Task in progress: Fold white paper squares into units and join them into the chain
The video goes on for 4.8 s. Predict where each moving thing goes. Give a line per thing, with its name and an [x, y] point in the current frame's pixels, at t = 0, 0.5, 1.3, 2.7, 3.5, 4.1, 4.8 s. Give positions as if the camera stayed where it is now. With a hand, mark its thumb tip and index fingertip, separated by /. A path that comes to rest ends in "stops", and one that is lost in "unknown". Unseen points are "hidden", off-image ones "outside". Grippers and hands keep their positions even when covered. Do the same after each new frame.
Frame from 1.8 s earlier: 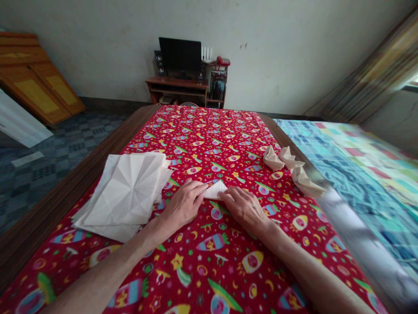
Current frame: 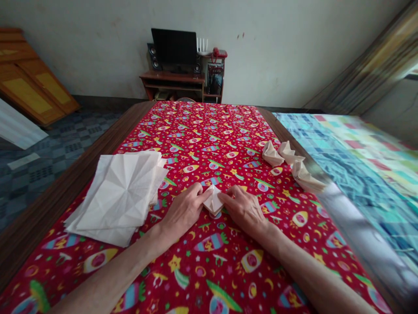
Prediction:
left hand: [205, 198]/[214, 192] [204, 199]/[215, 188] [207, 206]/[208, 207] [202, 196]/[200, 200] [202, 194]/[203, 188] [210, 220]/[219, 202] [205, 214]/[215, 199]
right hand: [225, 200]/[222, 200] [225, 200]/[221, 199] [225, 203]/[218, 199] [224, 199]/[223, 202] [223, 198]/[225, 200] [224, 198]/[226, 201] [229, 218]/[213, 207]

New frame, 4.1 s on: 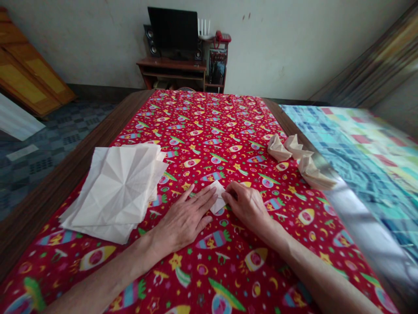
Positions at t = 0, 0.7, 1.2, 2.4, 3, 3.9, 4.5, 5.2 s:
left hand: [211, 217]/[222, 199] [207, 211]/[217, 196] [201, 192]/[205, 188] [202, 191]/[201, 196] [208, 190]/[202, 194] [203, 189]/[204, 177] [208, 191]/[203, 197] [215, 205]/[221, 186]
right hand: [226, 194]/[228, 197] [232, 216]/[215, 204] [231, 212]/[218, 205] [223, 193]/[229, 197] [223, 191]/[229, 195] [221, 204]/[210, 195] [219, 202]/[214, 197] [231, 186]/[232, 189]

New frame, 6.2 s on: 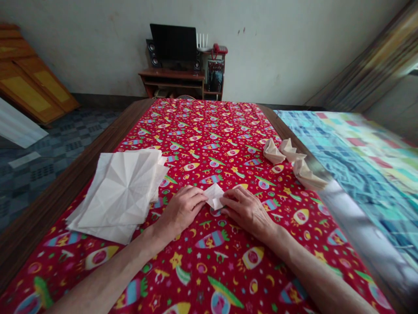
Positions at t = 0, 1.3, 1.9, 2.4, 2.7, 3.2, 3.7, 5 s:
folded white paper: [214, 196] [214, 193] [214, 192] [217, 191] [218, 193] [217, 192] [213, 193] [216, 188]
left hand: [205, 201]/[208, 201] [203, 193]/[200, 197] [205, 193]/[206, 187] [217, 214]/[221, 193] [217, 214]/[222, 195] [210, 214]/[217, 195] [198, 199]/[205, 188] [209, 193]/[216, 174]
right hand: [223, 209]/[219, 203] [223, 197]/[227, 200] [222, 195]/[228, 200] [223, 194]/[227, 199] [228, 196]/[230, 200] [232, 213]/[218, 202] [225, 205]/[220, 204] [224, 191]/[222, 193]

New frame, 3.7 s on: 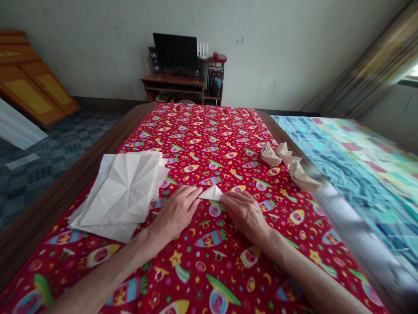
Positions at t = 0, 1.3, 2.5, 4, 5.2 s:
folded white paper: [212, 194] [215, 188] [219, 197] [220, 210] [224, 203]
left hand: [198, 199]/[205, 189] [208, 193]/[216, 175] [213, 198]/[221, 190] [213, 201]/[211, 206] [215, 209]/[220, 202]
right hand: [224, 205]/[219, 204] [223, 191]/[221, 194] [228, 197]/[224, 197] [226, 203]/[217, 202] [236, 203]/[224, 197]

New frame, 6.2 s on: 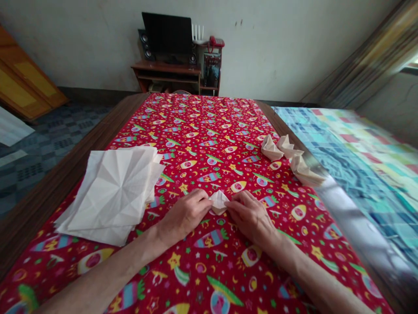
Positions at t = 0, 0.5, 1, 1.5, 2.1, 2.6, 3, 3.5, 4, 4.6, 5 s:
folded white paper: [219, 201] [218, 202] [218, 202] [218, 202] [219, 193] [219, 198] stops
left hand: [211, 205]/[213, 208] [211, 199]/[207, 204] [215, 199]/[206, 200] [207, 199]/[201, 198] [212, 195]/[208, 203] [213, 203]/[215, 203] [217, 201]/[220, 201] [220, 204]/[221, 205] [218, 195]/[215, 199] [217, 193]/[212, 196] [221, 195]/[211, 196]
right hand: [231, 207]/[226, 209] [228, 201]/[230, 209] [224, 200]/[230, 205] [227, 202]/[233, 206] [222, 200]/[225, 207] [227, 203]/[220, 202] [232, 201]/[227, 201] [230, 206]/[225, 206] [231, 198]/[230, 202] [229, 194]/[233, 199] [225, 193]/[234, 198]

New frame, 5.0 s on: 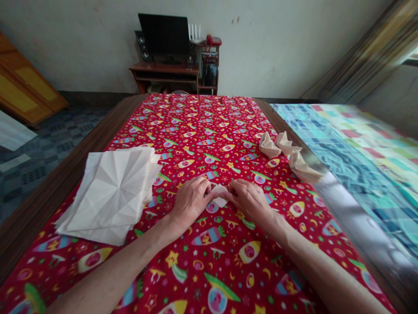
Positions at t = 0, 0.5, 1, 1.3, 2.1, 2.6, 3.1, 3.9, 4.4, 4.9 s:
folded white paper: [219, 195] [219, 196] [221, 197] [222, 196] [223, 185] [220, 191] [219, 189] [221, 190] [221, 192] [217, 190]
left hand: [219, 193]/[208, 194] [208, 192]/[205, 188] [218, 190]/[215, 191] [218, 191]/[217, 192] [208, 180]/[207, 182] [200, 186]/[199, 189] [222, 214]/[230, 196] [207, 211]/[217, 196] [207, 193]/[212, 187] [206, 183]/[206, 170]
right hand: [223, 192]/[232, 196] [227, 194]/[234, 196] [227, 197]/[229, 194] [228, 195]/[229, 189] [239, 183]/[238, 185] [238, 186]/[239, 191] [239, 186]/[238, 187] [233, 215]/[224, 197] [234, 202]/[227, 198] [232, 189]/[232, 191]

